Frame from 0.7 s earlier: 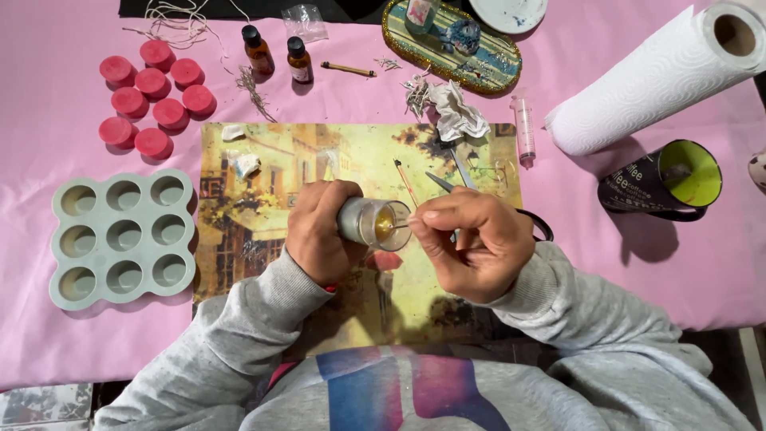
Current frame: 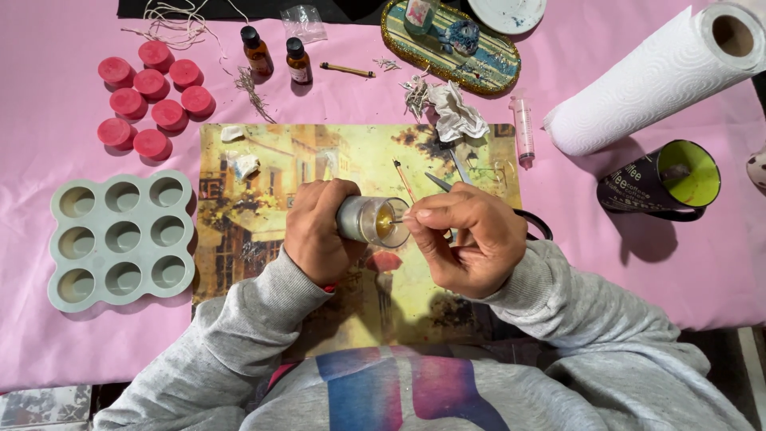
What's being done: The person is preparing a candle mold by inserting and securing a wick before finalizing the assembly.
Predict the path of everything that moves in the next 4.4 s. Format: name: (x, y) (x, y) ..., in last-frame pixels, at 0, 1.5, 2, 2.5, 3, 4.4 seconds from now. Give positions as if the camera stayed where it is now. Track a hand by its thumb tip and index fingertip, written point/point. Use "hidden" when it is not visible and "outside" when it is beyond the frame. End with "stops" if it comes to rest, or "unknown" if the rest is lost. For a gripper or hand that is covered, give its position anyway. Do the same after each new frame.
clear cylindrical candle mold with gray wax: (370, 220) (319, 183) (307, 141) (311, 159) (310, 163) (302, 158)
thin metal pin: (400, 220) hidden hidden (438, 174) stops
left hand: (370, 220)/(356, 200) (379, 182)/(356, 183) (345, 128)/(334, 131) (350, 151)/(335, 148) (354, 161)/(339, 153) (346, 154)/(329, 144)
right hand: (411, 216)/(422, 222) (411, 161)/(415, 159) (386, 206)/(370, 194) (369, 214)/(362, 220) (364, 216)/(363, 223) (363, 205)/(360, 206)

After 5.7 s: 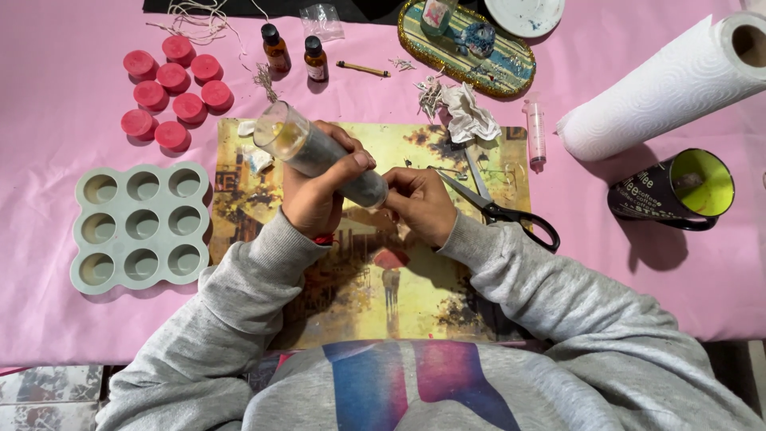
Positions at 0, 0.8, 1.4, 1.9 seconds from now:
clear cylindrical candle mold with gray wax: (322, 156) (419, 218) (438, 266) (408, 228)
left hand: (367, 159)/(344, 144) (433, 235)/(420, 186) (431, 220)/(432, 196) (420, 214)/(425, 192)
right hand: (373, 195)/(371, 193) (377, 271)/(391, 193) (395, 388)/(426, 324) (403, 275)/(385, 278)

